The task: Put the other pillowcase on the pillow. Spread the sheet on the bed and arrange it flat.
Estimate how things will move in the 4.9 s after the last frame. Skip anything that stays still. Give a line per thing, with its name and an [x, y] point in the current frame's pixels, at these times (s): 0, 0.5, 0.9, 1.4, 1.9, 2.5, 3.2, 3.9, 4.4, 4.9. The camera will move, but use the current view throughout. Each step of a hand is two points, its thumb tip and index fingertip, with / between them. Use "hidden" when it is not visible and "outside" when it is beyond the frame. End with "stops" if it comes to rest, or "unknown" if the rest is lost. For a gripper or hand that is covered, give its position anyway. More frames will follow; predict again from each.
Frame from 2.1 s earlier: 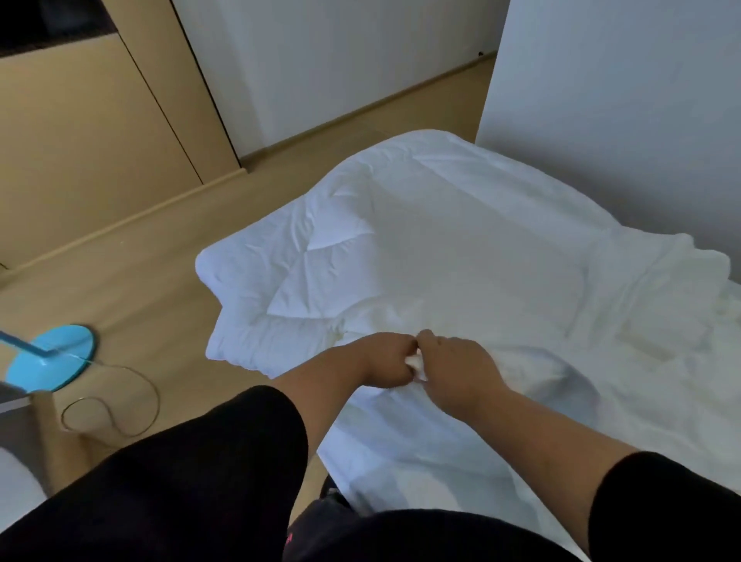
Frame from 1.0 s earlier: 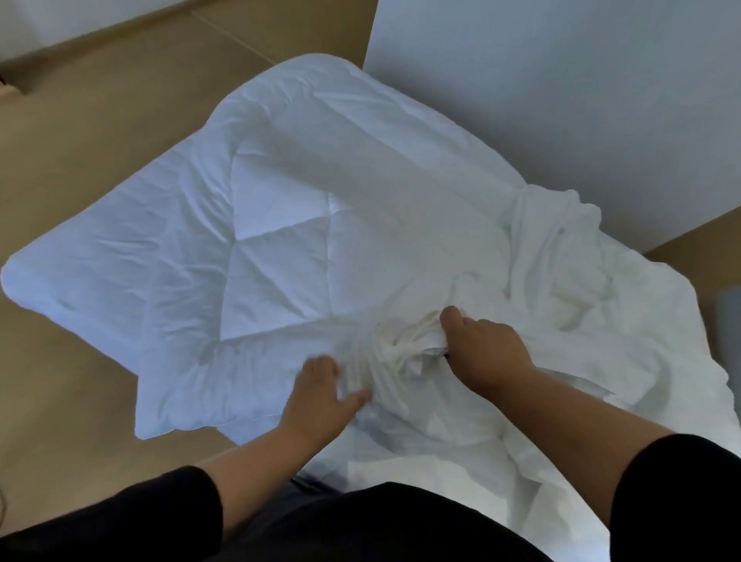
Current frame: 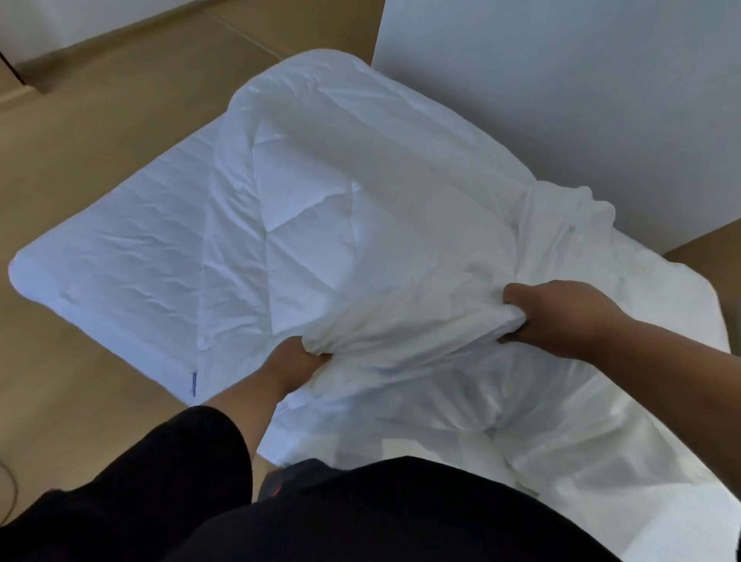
white duvet cover sheet: [544, 377] [498, 352] [529, 398] [592, 402] [570, 416] stops
white quilted duvet: [353, 191] [345, 183] [337, 193] [383, 237] [353, 186] stops
left hand: [334, 353]/[334, 348] [253, 375]/[248, 379] [396, 369]/[383, 326] [239, 378]/[257, 373] [159, 545]/[154, 550] outside outside outside outside outside
right hand: [495, 331]/[514, 311] [508, 312]/[529, 299] [461, 345]/[494, 339] [406, 469]/[407, 422] [322, 558]/[321, 524] outside outside outside outside outside

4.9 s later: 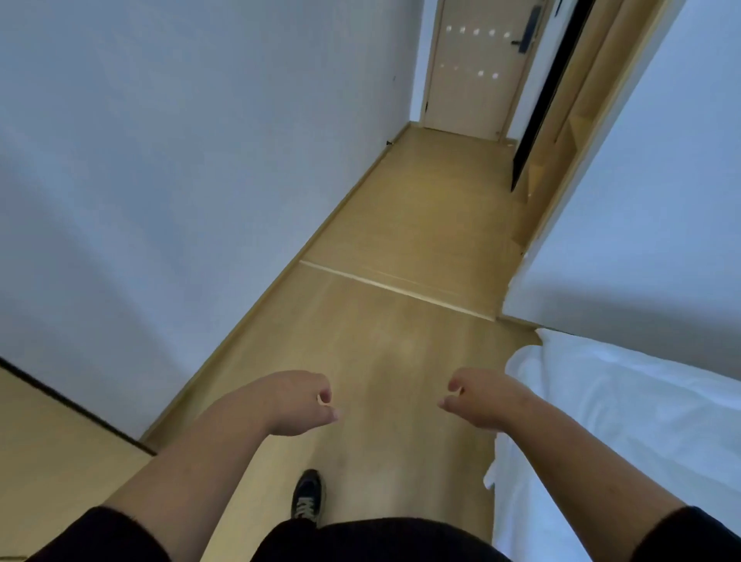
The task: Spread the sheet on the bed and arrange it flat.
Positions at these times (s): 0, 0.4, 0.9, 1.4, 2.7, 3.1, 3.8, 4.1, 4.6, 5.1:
left hand: [341, 407]/[332, 396] [420, 248]/[414, 251] [563, 197]/[557, 202] [637, 187]/[620, 188] outside outside outside outside outside outside
right hand: [439, 397]/[451, 387] [493, 277]/[503, 281] [612, 238]/[622, 251] [672, 228]/[685, 240] outside outside outside outside outside outside

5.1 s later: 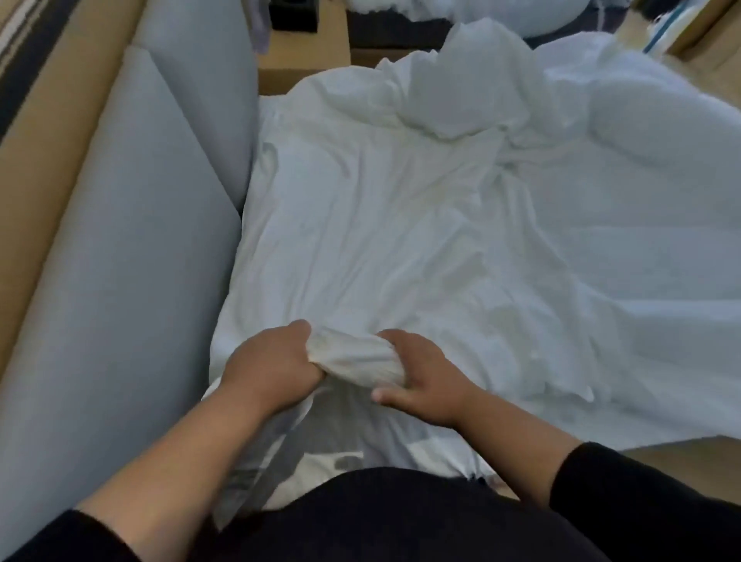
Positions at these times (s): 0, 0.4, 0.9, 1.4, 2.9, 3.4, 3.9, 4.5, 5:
white duvet cover sheet: [394, 220] [408, 225] [427, 225] [419, 243] [431, 228] [436, 223] [447, 219] [463, 219] [459, 209]
white quilted duvet: [648, 220] [648, 220] [648, 220] [693, 260] [694, 229] outside outside outside outside
left hand: [327, 352]/[311, 350] [311, 363]/[311, 337] [500, 341]/[494, 327] [502, 321]/[479, 334] [461, 262]/[466, 260] [504, 298]/[513, 262] [616, 278]/[615, 274] [713, 316]/[664, 308] [638, 322]/[649, 271]
right hand: [367, 394]/[371, 347] [506, 350]/[505, 349] [545, 349]/[531, 333] [614, 354]/[602, 359] [619, 355]/[610, 348] [664, 316]/[644, 311] [663, 340]/[645, 341] [730, 340]/[704, 333] outside

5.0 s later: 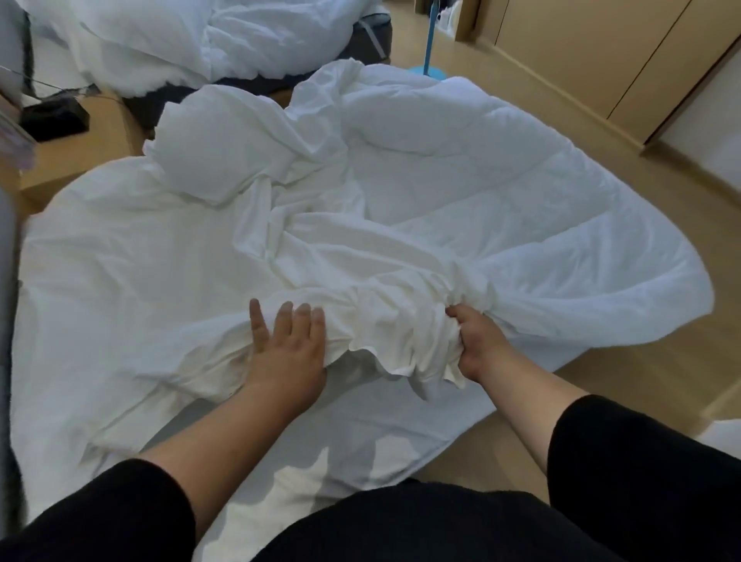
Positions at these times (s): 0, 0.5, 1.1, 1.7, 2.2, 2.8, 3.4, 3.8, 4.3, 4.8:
white duvet cover sheet: [255, 261] [312, 220] [343, 208] [320, 216] [321, 236] [379, 203] [405, 170] [398, 187] [385, 197] [423, 163]
white quilted duvet: [515, 209] [533, 185] [516, 155] [495, 148] [518, 147] [521, 168] [577, 137] [542, 134] [543, 139] [562, 136]
left hand: [315, 357]/[309, 305] [359, 301]/[349, 307] [244, 212]/[237, 222] [217, 273]/[204, 279] [318, 337]/[315, 290] [449, 248]/[441, 242] [403, 233]/[384, 226] [466, 275]/[463, 221] [494, 260]/[483, 263] [497, 221]/[487, 223]
right hand: [440, 311]/[437, 305] [445, 305]/[438, 295] [486, 264]/[490, 276] [523, 232]/[522, 243] [526, 229]/[515, 241] [518, 271]/[503, 289] [546, 208]/[534, 208] [546, 215]/[525, 220] [500, 258]/[497, 251] [552, 240]/[546, 233]

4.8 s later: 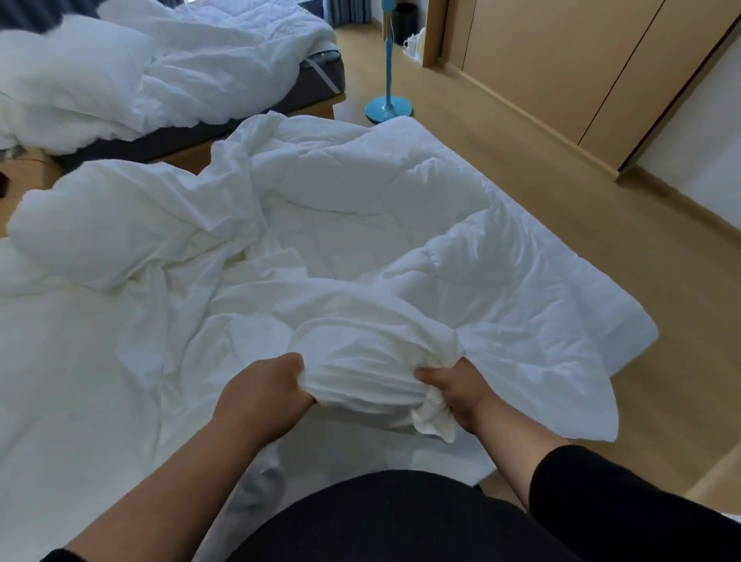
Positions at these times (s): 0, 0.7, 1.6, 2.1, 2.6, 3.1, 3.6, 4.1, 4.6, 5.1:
white duvet cover sheet: [220, 301] [286, 279] [289, 255] [327, 242] [323, 278] [270, 278] [296, 254] [291, 265] [280, 278] [303, 241]
white quilted duvet: [428, 238] [437, 221] [434, 200] [420, 194] [423, 210] [397, 201] [421, 186] [408, 183] [420, 179] [436, 177]
left hand: [311, 377]/[295, 383] [263, 321]/[271, 313] [399, 309]/[403, 307] [336, 214]/[331, 207] [299, 244]/[302, 234] [246, 334]/[235, 299] [372, 315]/[367, 315] [359, 364]/[368, 363] [403, 337]/[417, 303] [457, 265]/[439, 258]
right hand: [414, 374]/[417, 355] [433, 346]/[430, 341] [452, 310]/[444, 299] [441, 371]/[436, 378] [399, 359]/[372, 366] [453, 305]/[447, 305] [451, 282]/[447, 289] [441, 255]/[436, 278] [453, 311]/[425, 319] [428, 312]/[415, 321]

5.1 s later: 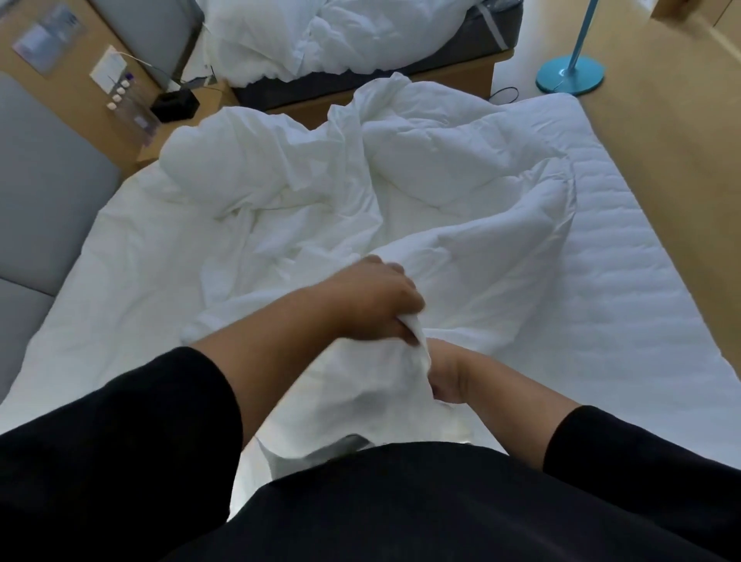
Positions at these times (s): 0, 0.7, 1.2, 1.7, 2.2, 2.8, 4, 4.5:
white duvet cover sheet: [266, 255] [277, 282] [281, 278] [281, 286] [275, 289] [288, 284] [276, 296] [295, 314]
white quilted duvet: [469, 214] [464, 217] [469, 219] [473, 216] [469, 218] [474, 216] [456, 205] [425, 198]
left hand: [422, 334]/[402, 320] [357, 369]/[342, 373] [377, 371]/[370, 379] [391, 403]/[364, 404] [371, 367]/[373, 372] [371, 360]/[379, 405] [366, 396]/[360, 346] [353, 406]/[362, 419]
right hand: [390, 363]/[375, 366] [405, 322]/[388, 331] [388, 378]/[381, 358] [394, 324]/[398, 339] [392, 403]/[390, 405] [415, 329]/[392, 347] [484, 366]/[494, 364] [602, 414]/[583, 401]

